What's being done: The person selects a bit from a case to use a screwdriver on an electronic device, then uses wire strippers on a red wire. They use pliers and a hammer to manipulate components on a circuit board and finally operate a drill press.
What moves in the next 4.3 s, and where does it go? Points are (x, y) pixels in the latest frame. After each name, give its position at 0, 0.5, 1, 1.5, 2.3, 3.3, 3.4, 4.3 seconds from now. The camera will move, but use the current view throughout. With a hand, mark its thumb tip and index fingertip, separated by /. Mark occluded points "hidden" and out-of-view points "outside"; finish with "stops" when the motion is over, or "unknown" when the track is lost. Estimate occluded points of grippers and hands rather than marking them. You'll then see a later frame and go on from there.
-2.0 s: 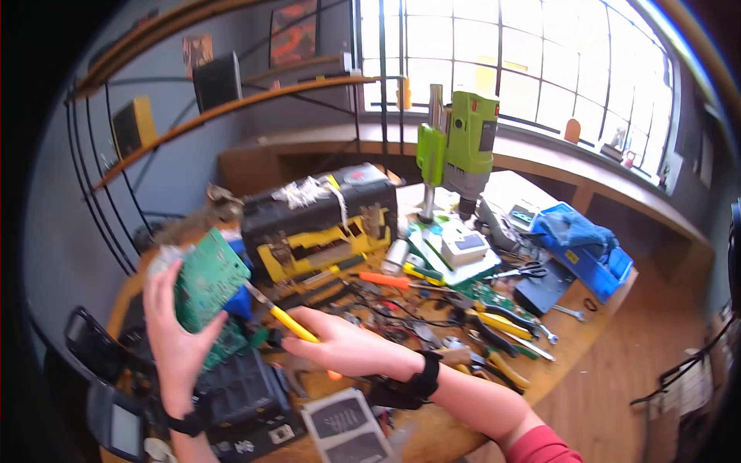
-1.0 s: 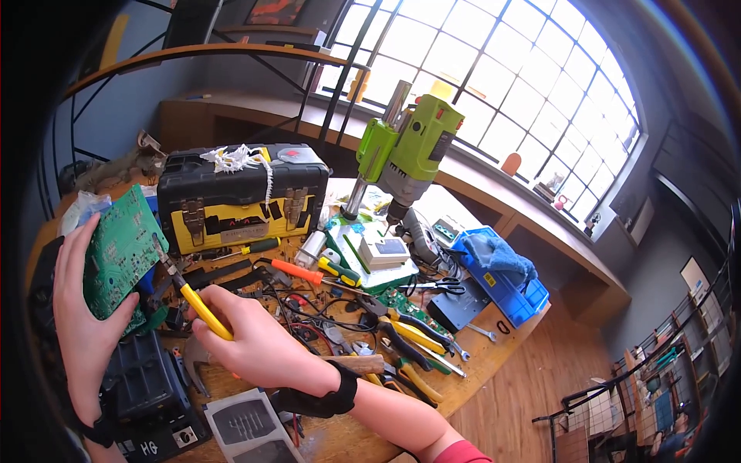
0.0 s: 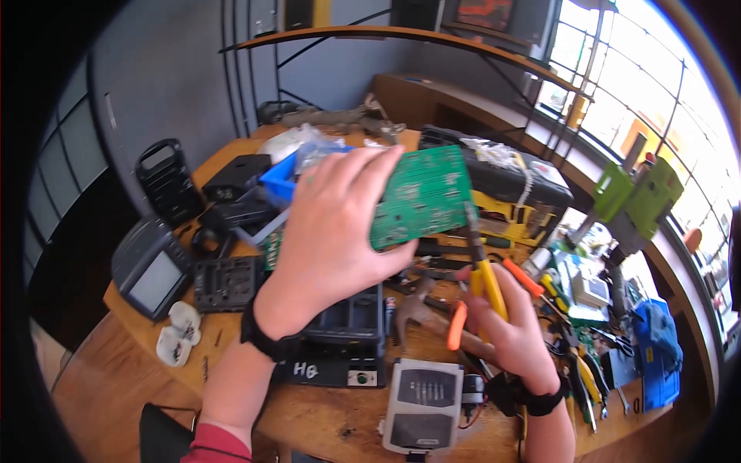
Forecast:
green and grey circuit board: (399, 199) (395, 197) (399, 200) (396, 203) (400, 211) (410, 236) (410, 243) (406, 244)
yellow-handled cutting pliers: (482, 264) (479, 265) (476, 265) (476, 266) (484, 270) (489, 295) (484, 304) (477, 302)
left hand: (398, 239)/(401, 151) (391, 235)/(403, 144) (388, 238)/(408, 147) (382, 237)/(406, 151) (379, 244)/(410, 163) (367, 250)/(426, 199) (367, 252)/(431, 205) (365, 248)/(425, 208)
right hand: (469, 300)/(460, 277) (468, 299)/(458, 282) (466, 300)/(456, 281) (465, 303)/(458, 269) (476, 305)/(477, 283) (491, 324)/(487, 283) (489, 330)/(486, 293) (484, 330)/(484, 296)

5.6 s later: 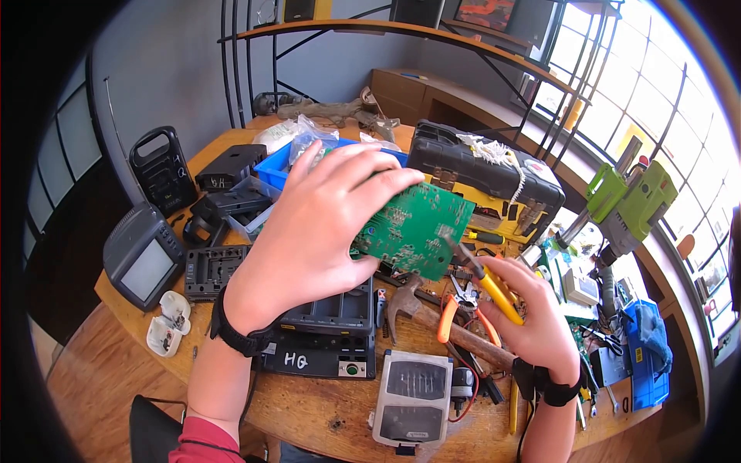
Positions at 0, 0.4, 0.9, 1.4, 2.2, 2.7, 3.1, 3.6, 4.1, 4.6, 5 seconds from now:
green and grey circuit board: (399, 220) (377, 166) (362, 207) (402, 214) (405, 229) (392, 220) (397, 224) (398, 229) (392, 223) (393, 217) (411, 237)
yellow-handled cutting pliers: (482, 275) (507, 265) (473, 301) (508, 273) (504, 272) (510, 268) (505, 269) (504, 269) (492, 275) (483, 272) (483, 285)
left hand: (362, 243)/(415, 183) (353, 209)/(371, 125) (387, 299)/(410, 146) (372, 223)/(352, 84) (375, 270)/(418, 178) (372, 264)/(391, 169) (379, 269)/(398, 175) (388, 277)/(397, 182) (381, 271)/(389, 180) (381, 263)/(387, 173) (397, 286)/(406, 190)
right hand: (483, 308)/(481, 265) (505, 301)/(502, 261) (472, 334)/(463, 289) (504, 303)/(503, 271) (499, 302)/(501, 259) (527, 296)/(526, 245) (519, 298)/(517, 259) (524, 298)/(519, 253) (514, 301)/(510, 257) (510, 305)/(506, 259) (497, 311)/(495, 271)

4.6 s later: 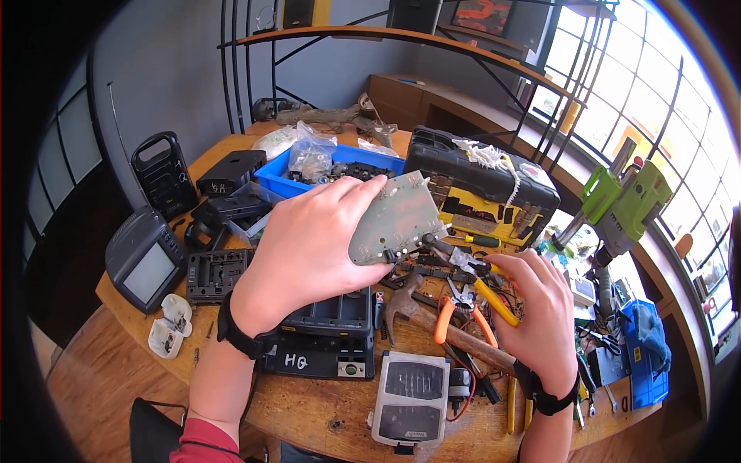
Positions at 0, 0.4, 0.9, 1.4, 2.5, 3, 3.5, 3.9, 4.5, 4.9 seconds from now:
green and grey circuit board: (389, 221) (406, 240) (388, 237) (399, 260) (400, 267) (405, 253) (407, 241) (416, 271) (421, 262) (418, 254)
yellow-handled cutting pliers: (477, 273) (478, 286) (485, 275) (473, 279) (469, 286) (483, 271) (495, 267) (480, 275) (494, 267) (490, 269)
left hand: (378, 266)/(384, 179) (394, 287)/(402, 195) (377, 280)/(384, 200) (383, 295)/(411, 213) (382, 301)/(423, 223) (394, 298)/(421, 209) (392, 279)/(413, 191) (399, 308)/(440, 205) (396, 298)/(426, 194) (392, 289)/(415, 201)
right hand: (504, 305)/(499, 260) (491, 311)/(489, 272) (512, 303)/(507, 260) (498, 311)/(495, 268) (497, 307)/(492, 270) (504, 304)/(503, 266) (514, 300)/(515, 251) (509, 302)/(509, 255) (512, 300)/(514, 263) (513, 297)/(517, 252)

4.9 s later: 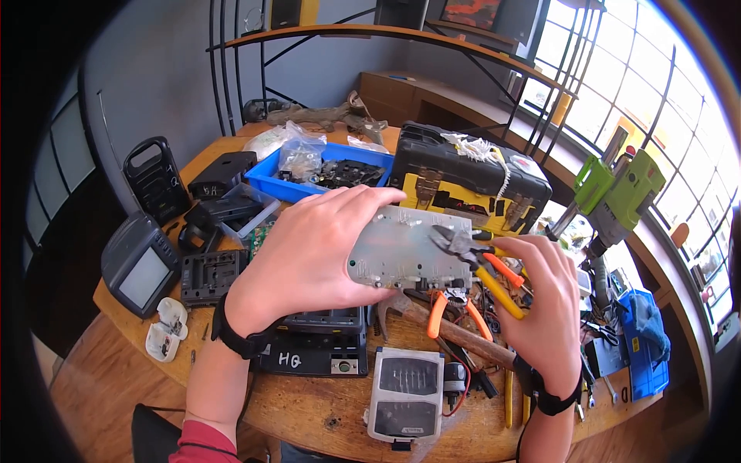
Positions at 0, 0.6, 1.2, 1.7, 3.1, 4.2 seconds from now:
green and grey circuit board: (405, 248) (416, 236) (390, 238) (395, 255) (362, 247) (394, 265)
left hand: (381, 284)/(400, 195) (411, 307)/(400, 150) (376, 194)/(422, 227) (397, 208)/(425, 242) (326, 153)/(438, 208) (378, 181)/(455, 256)
right hand: (504, 289)/(506, 244) (495, 293)/(497, 254) (483, 295)/(493, 247) (490, 295)/(497, 250) (494, 277)/(509, 237) (469, 271)/(489, 254)

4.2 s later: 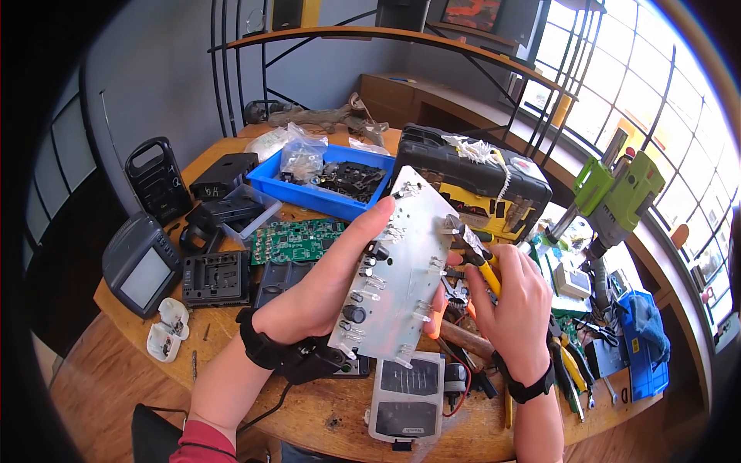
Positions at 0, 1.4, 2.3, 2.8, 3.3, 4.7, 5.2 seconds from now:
green and grey circuit board: (396, 266) (398, 277) (399, 271) (405, 280) (409, 229) stops
yellow-handled cutting pliers: (480, 257) (468, 267) (475, 263) (485, 262) (491, 261) (508, 261) (503, 303)
left hand: (381, 183)/(456, 258) (404, 215)/(433, 260) (408, 217)/(428, 250) (415, 227)/(435, 262) (422, 250)/(392, 216) (427, 264)/(405, 206) (423, 258)/(402, 196)
right hand: (470, 272)/(489, 256) (453, 274)/(479, 278) (471, 278)/(486, 267) (479, 277)/(495, 254) (490, 285)/(506, 256) (504, 279)/(522, 265) (490, 301)/(510, 287)

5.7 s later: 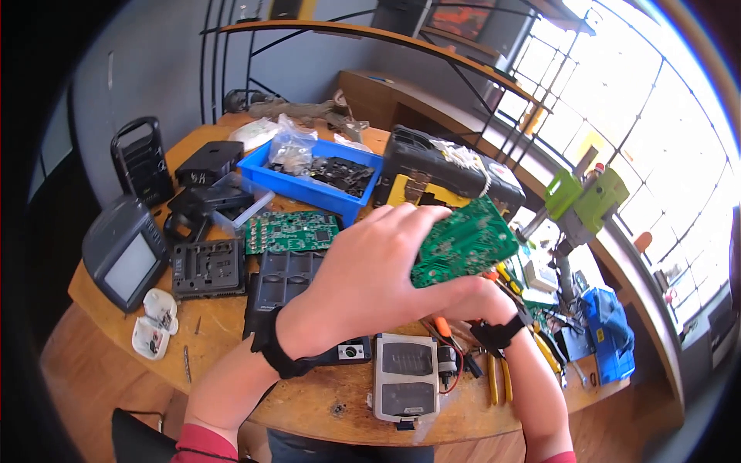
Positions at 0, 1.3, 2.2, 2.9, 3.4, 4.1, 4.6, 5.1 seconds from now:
green and grey circuit board: (460, 245) (419, 223) (396, 255) (403, 292) (397, 298) (400, 300) (410, 286) (437, 243)
orange-handled wire strippers: (442, 324) (480, 248) (493, 247) (477, 265) (479, 266) (477, 269) (486, 258) (503, 265)
left hand: (469, 287)/(440, 213) (429, 241)/(412, 193) (387, 193)/(432, 247) (400, 230)/(444, 282) (376, 227)/(414, 258) (407, 241)/(438, 289) (421, 234)/(441, 287) (450, 255)/(430, 201)
right hand: (425, 310)/(443, 294) (491, 274)/(439, 248) (502, 262)/(520, 220) (487, 272)/(504, 235) (483, 279)/(503, 238) (489, 277)/(503, 241) (493, 271)/(510, 232) (507, 302)/(477, 286)

